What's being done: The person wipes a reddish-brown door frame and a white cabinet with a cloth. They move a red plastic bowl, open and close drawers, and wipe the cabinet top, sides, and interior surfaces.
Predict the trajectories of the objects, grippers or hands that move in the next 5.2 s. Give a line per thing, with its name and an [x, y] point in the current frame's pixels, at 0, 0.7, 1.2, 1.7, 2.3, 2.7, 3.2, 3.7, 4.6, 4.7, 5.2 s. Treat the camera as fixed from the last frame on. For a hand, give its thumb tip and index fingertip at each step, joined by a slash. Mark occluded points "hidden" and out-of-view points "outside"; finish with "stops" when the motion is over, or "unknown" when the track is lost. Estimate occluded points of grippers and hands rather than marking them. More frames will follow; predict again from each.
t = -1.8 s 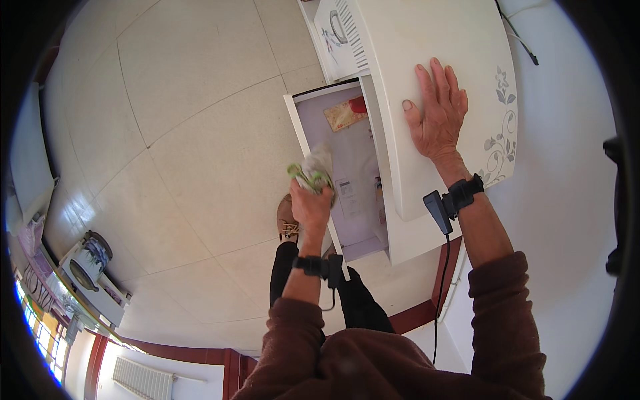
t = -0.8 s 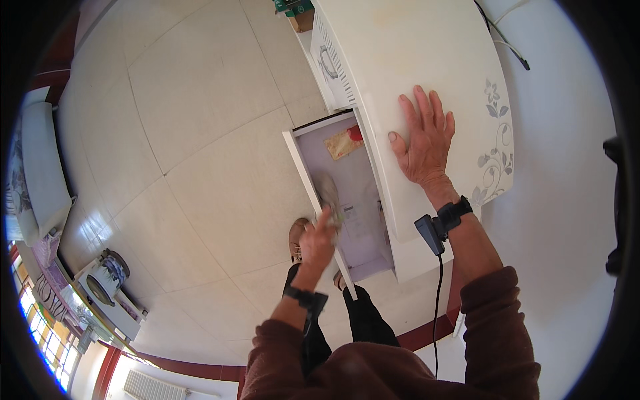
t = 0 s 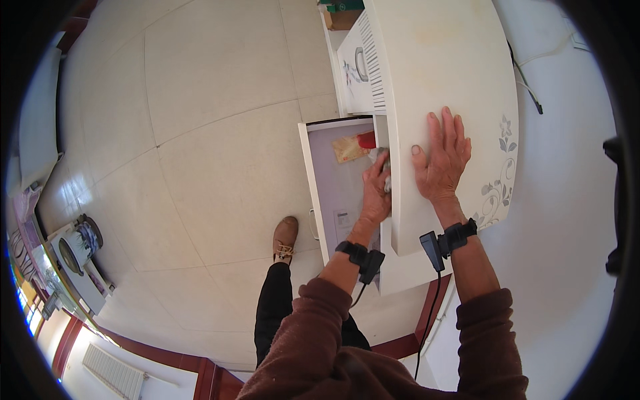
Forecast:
grey-green cleaning cloth: [381, 165] [374, 129] [382, 214] [305, 206] [298, 205] [329, 222] [374, 263] [343, 194] [322, 131] [319, 133] [332, 151]
left hand: [396, 188]/[396, 168] [385, 141]/[377, 123] [384, 222]/[382, 203] [322, 216]/[288, 202] [315, 216]/[281, 202] [340, 239]/[312, 212] [383, 282]/[374, 257] [344, 217]/[340, 195] [309, 147]/[312, 130] [309, 160]/[307, 148] [316, 161]/[303, 144]

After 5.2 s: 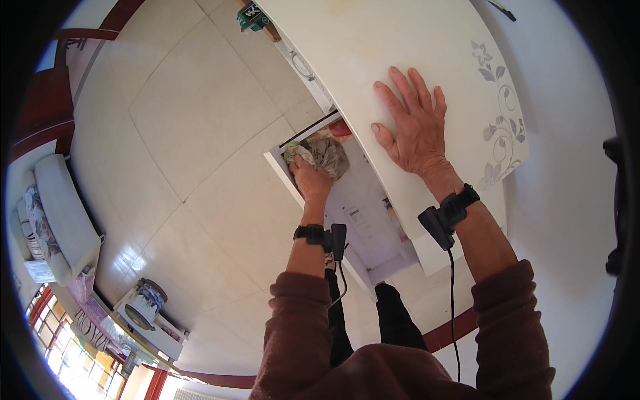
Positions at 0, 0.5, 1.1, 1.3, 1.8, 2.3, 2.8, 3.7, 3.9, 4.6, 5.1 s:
grey-green cleaning cloth: [320, 156] [325, 159] [325, 164] [330, 164] [327, 171] [355, 212] [334, 216] [334, 216] [334, 216] [319, 151] [366, 252]
red and yellow paper packet: [337, 130] [337, 130] [337, 130] [337, 130] [337, 130] [337, 130] [346, 150] [327, 150] [323, 142] stops
left hand: [316, 167]/[299, 156] [317, 165]/[296, 152] [318, 158]/[292, 148] [336, 169]/[324, 147] [329, 168]/[322, 151] [356, 220]/[355, 217] [337, 168]/[331, 160] [383, 149]/[371, 129] [360, 191]/[345, 170] [324, 167]/[321, 148] [352, 254]/[355, 245]

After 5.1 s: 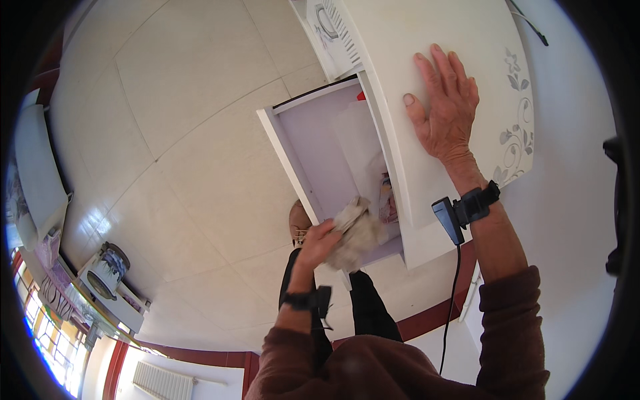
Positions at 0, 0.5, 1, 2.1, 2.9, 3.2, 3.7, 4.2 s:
grey-green cleaning cloth: [353, 235] [304, 235] [341, 219] [340, 205] [483, 214] [483, 172] [483, 172] hidden
white drawer with lilac interior: [338, 175] [342, 175] [361, 171] [376, 163] [376, 163] [376, 163] hidden hidden
left hand: [337, 236]/[340, 226] [304, 218]/[304, 211] [342, 198]/[338, 192] [315, 193]/[322, 181] [265, 327]/[270, 311] [231, 360]/[234, 351] [294, 386]/[294, 368] outside
right hand: [407, 97]/[417, 59] [409, 96]/[418, 58] [409, 97]/[418, 58] [413, 93]/[419, 58] [515, 279]/[522, 244] [519, 251]/[517, 245] [332, 377]/[327, 355] outside

